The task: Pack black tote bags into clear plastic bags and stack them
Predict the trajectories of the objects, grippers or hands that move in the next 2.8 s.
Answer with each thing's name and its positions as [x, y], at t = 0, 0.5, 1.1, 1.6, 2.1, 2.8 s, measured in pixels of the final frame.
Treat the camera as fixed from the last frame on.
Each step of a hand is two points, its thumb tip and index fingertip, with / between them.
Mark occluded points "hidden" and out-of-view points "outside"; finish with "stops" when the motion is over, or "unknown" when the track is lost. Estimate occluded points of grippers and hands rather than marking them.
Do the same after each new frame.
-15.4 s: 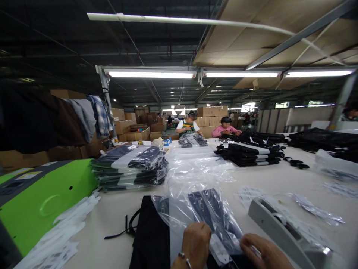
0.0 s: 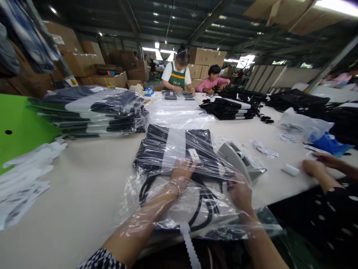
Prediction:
clear plastic bag: [182, 183] [180, 178] [178, 178] [180, 177] [177, 185] [174, 182]
left hand: [189, 171]/[195, 163] [189, 166]/[195, 158] [177, 216]/[176, 209] [187, 196]/[186, 190] [175, 191]/[184, 184] [184, 213]/[183, 205]

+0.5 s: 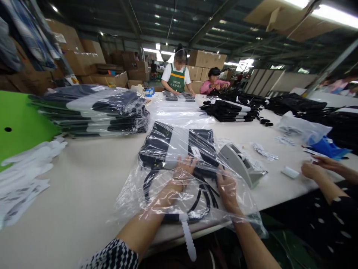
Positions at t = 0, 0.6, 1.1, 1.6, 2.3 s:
clear plastic bag: [182, 178] [180, 178] [182, 177] [178, 185] [176, 182]
left hand: [191, 166]/[196, 159] [179, 216]/[178, 209] [189, 196]/[188, 190] [177, 191]/[186, 184] [186, 213]/[185, 205]

